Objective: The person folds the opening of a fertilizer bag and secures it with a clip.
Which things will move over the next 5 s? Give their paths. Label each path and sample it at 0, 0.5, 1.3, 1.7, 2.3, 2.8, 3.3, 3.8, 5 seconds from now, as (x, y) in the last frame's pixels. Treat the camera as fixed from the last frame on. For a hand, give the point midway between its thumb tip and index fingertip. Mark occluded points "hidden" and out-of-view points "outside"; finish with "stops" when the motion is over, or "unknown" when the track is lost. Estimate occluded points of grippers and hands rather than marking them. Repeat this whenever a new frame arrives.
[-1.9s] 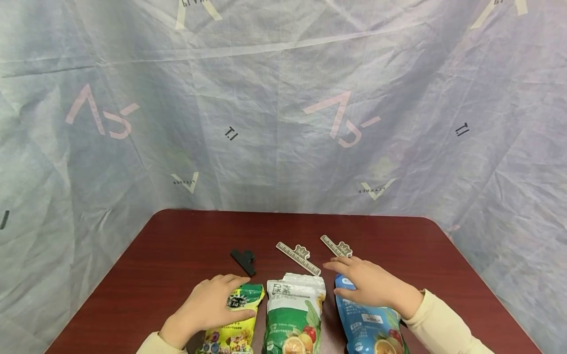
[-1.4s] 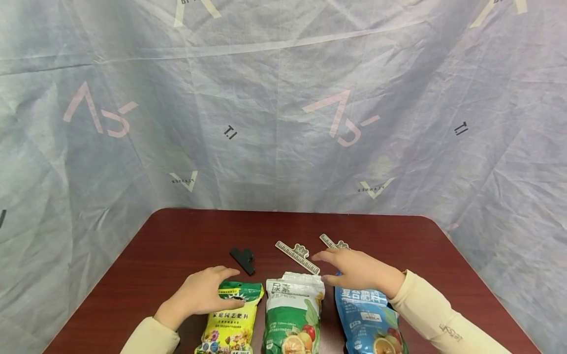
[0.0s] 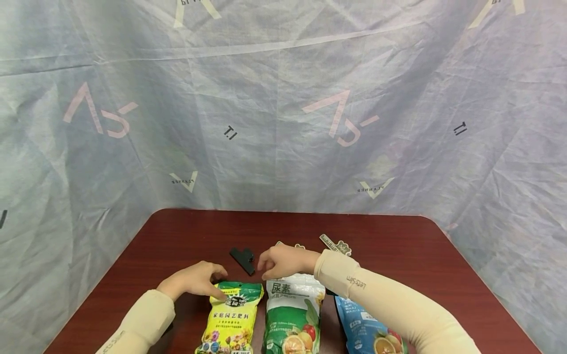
right hand: (260, 277) (249, 273) (245, 282) (243, 286) (243, 291) (244, 292) (247, 291) (249, 289) (246, 282)

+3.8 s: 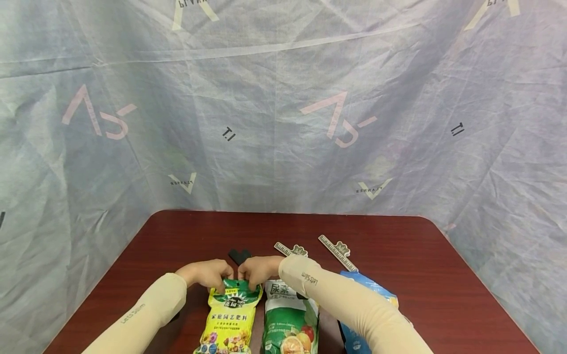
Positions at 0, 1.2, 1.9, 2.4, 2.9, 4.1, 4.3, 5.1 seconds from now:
yellow fertilizer bag: (229, 321) (230, 316) (230, 312) (231, 309) (232, 306) (233, 297) (234, 294) (235, 289)
left hand: (227, 293) (227, 288) (226, 282) (226, 279) (226, 275) (226, 267) (226, 265) (226, 260)
right hand: (247, 290) (245, 283) (244, 277) (244, 275) (244, 271) (245, 261) (245, 259) (245, 253)

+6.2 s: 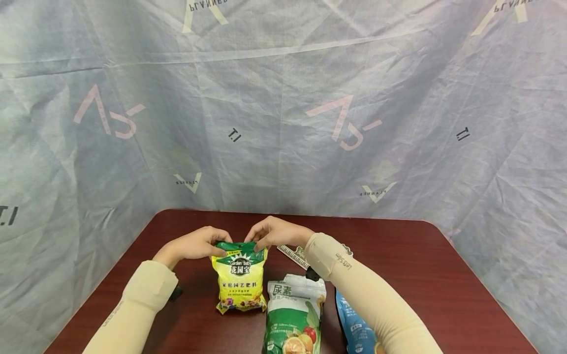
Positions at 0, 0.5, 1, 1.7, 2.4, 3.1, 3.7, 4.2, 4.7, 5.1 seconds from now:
yellow fertilizer bag: (241, 279) (242, 269) (242, 269) (243, 267) (245, 268) (246, 267) (246, 269) stops
left hand: (230, 255) (232, 255) (232, 255) (230, 244) (238, 265) stops

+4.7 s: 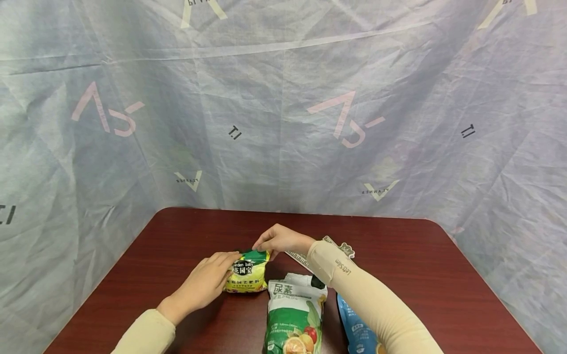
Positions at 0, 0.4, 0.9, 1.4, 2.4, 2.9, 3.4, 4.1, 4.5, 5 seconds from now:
right hand: (255, 250) (257, 251) (260, 251) (263, 247) (255, 246) (254, 259) stops

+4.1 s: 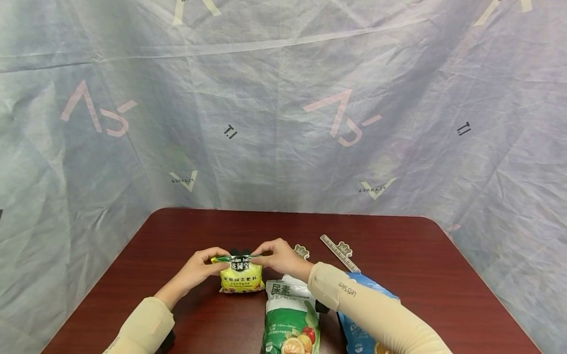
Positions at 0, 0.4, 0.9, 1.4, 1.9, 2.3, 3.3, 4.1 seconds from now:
left hand: (231, 262) (234, 261) (237, 263) (237, 263) (234, 264) (232, 264) (228, 241) (241, 248)

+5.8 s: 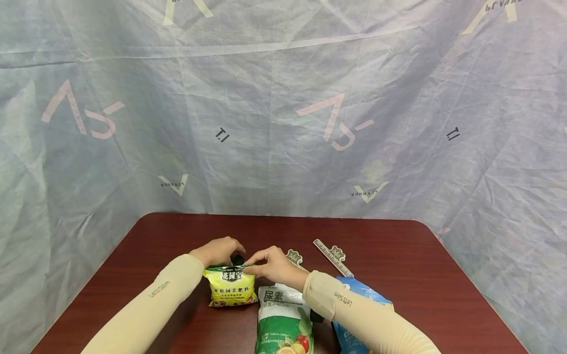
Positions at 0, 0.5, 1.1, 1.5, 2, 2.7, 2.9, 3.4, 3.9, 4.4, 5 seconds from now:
left hand: (239, 261) (239, 264) (241, 265) (241, 266) (239, 268) (236, 267) (236, 267) (235, 269) (232, 264) (227, 258) (230, 252)

